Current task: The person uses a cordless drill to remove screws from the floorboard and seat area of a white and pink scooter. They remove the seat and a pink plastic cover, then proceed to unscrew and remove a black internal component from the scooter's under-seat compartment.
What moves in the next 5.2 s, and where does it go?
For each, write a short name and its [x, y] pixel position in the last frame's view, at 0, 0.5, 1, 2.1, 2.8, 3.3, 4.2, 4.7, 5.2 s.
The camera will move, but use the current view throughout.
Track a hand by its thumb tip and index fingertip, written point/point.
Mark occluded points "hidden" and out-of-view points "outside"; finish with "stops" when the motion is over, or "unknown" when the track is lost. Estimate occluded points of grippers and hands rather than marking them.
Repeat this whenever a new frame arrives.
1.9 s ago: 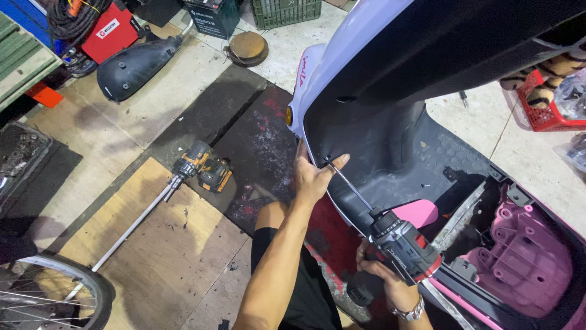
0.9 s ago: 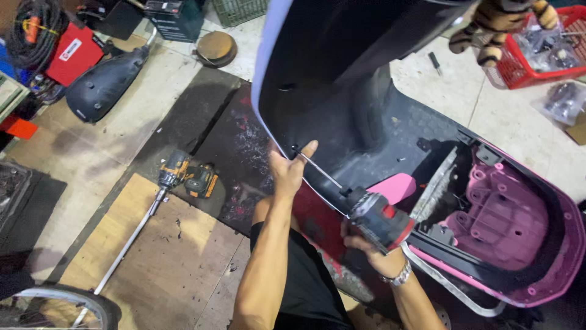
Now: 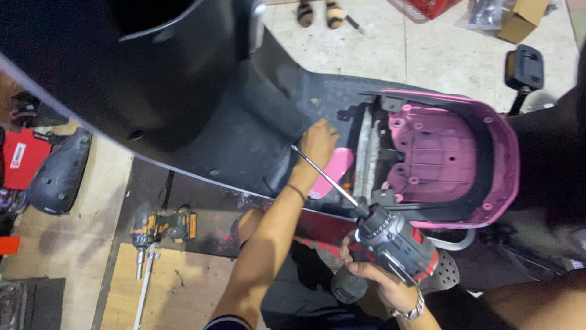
grey and red cordless drill: [394, 246] [440, 281] hidden outside outside outside outside outside outside
small metal screw: hidden [334, 129] hidden outside outside outside outside outside outside
left hand: [338, 135]/[333, 132] [327, 113]/[334, 117] unknown
right hand: [352, 269]/[349, 241] [395, 298]/[394, 269] unknown

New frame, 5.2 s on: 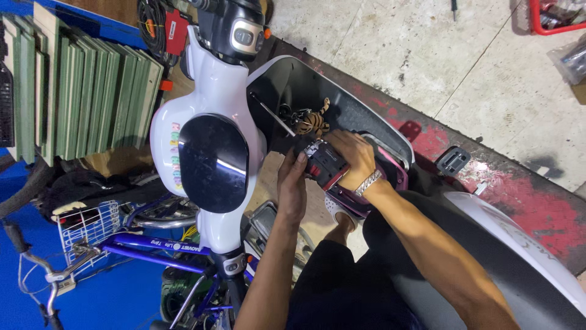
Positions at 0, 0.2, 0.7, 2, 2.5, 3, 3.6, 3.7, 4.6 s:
grey and red cordless drill: [321, 160] [321, 160] [326, 166] [394, 149] [394, 145] [396, 143] [393, 143] stops
pink plastic cover with black trim: [386, 174] [386, 174] [386, 174] [365, 182] [343, 193] [327, 215] [359, 185] [362, 181] [364, 178]
left hand: [302, 156]/[309, 142] [301, 156]/[310, 142] [301, 169]/[307, 149] [358, 179]/[345, 171] [322, 183]/[326, 185] [306, 202]/[307, 203] [349, 173]/[348, 170] [351, 170]/[349, 167] [346, 160]/[339, 167]
right hand: [322, 168]/[325, 138] [322, 167]/[326, 140] [333, 159]/[328, 137] [407, 165]/[411, 152] [406, 162]/[413, 147] [408, 159]/[412, 145] [404, 160]/[410, 149] [403, 159]/[410, 148] [405, 159]/[406, 153]

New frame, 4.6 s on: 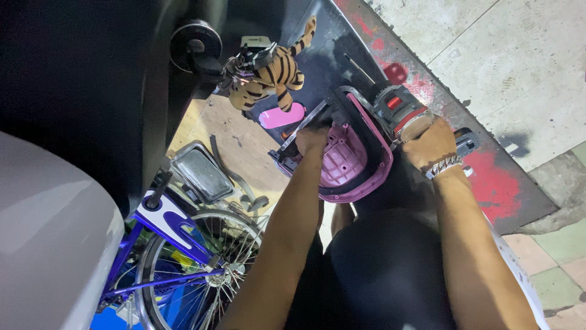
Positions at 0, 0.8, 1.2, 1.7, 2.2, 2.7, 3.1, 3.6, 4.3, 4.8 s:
grey and red cordless drill: [401, 112] [400, 122] [399, 115] [399, 106] [378, 74] [331, 31] [323, 7] outside [301, 16] [338, 6]
pink plastic cover with black trim: [343, 151] [333, 160] [333, 160] [333, 160] [333, 160] [333, 160] [333, 160] [333, 160] [333, 160] [330, 120]
small metal screw: hidden [343, 36] [350, 27] [355, 12] outside outside outside outside outside hidden
left hand: [327, 123]/[315, 129] [331, 43]/[341, 44] [337, 28]/[346, 33] [345, 8]/[354, 18] outside outside outside outside [273, 33]/[283, 19] [312, 102]/[308, 89]
right hand: [410, 141]/[414, 134] [400, 134]/[405, 119] [399, 128]/[407, 113] [396, 118]/[405, 101] [379, 78]/[384, 47] [334, 31]/[338, 6] [323, 4]/outside [321, 5]/outside [308, 17]/outside [337, 22]/outside

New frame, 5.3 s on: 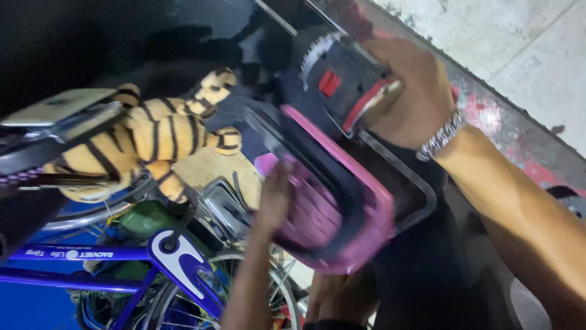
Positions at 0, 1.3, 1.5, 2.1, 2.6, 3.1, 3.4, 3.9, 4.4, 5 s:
grey and red cordless drill: [343, 81] [327, 95] [325, 94] [326, 110] [327, 104] [337, 91] [344, 87] [351, 88] [345, 79] [318, 81]
pink plastic cover with black trim: [320, 197] [289, 166] [294, 166] [302, 177] stops
small metal screw: hidden hidden hidden hidden hidden outside [219, 3] outside outside outside
left hand: [287, 174]/[289, 157] [348, 204]/[350, 192] [351, 199]/[353, 187] [340, 224]/[337, 213] [357, 239]/[348, 232] [213, 13]/[223, 7] [205, 9]/[218, 2] outside outside outside
right hand: [354, 98]/[358, 54] [337, 114]/[345, 74] [340, 110]/[345, 77] [348, 112]/[339, 85] [350, 107]/[338, 74] [341, 112]/[344, 61] [352, 102]/[354, 58] [357, 108]/[357, 63] [353, 100]/[353, 49] [332, 93]/[329, 48]

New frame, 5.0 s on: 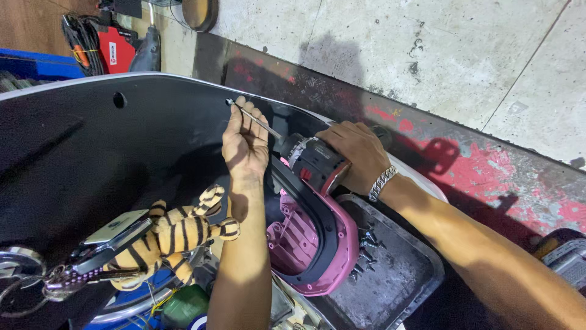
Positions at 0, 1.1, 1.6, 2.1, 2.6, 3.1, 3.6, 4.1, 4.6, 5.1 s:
grey and red cordless drill: [314, 161] [318, 152] [340, 167] [514, 322] outside outside [329, 314] [363, 293] outside outside
small metal screw: [231, 102] [250, 88] [265, 103] hidden hidden hidden hidden hidden hidden hidden
left hand: [231, 109]/[240, 101] [305, 130]/[315, 125] [313, 141]/[299, 130] [402, 129]/[368, 114] outside outside outside/[311, 305] [348, 296]/[341, 274] outside outside
right hand: [327, 168]/[320, 138] [328, 158]/[326, 131] [354, 173]/[347, 139] outside/[564, 299] outside outside outside outside outside outside

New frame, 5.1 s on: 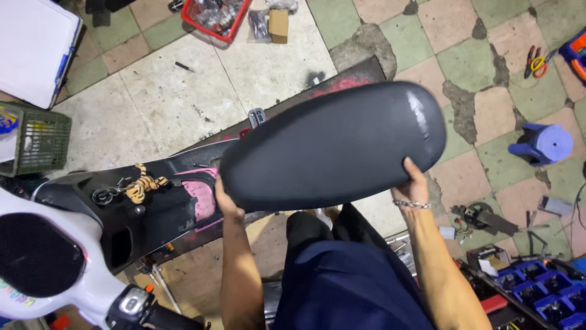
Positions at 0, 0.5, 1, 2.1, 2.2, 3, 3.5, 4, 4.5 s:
black scooter seat: [333, 147] [422, 69] outside [510, 148] [498, 144] [490, 128] stops
left hand: [217, 177]/[231, 165] [209, 54]/[220, 45] outside [463, 107]/[438, 99] [460, 121]/[440, 110] [347, 184]/[342, 183] [323, 172]/[320, 171] [335, 169]/[324, 165] [335, 159]/[323, 150]
right hand: [406, 160]/[401, 150] outside outside [492, 206]/[474, 205] [482, 199]/[465, 201] [364, 152]/[367, 148] [360, 151]/[366, 158] stops

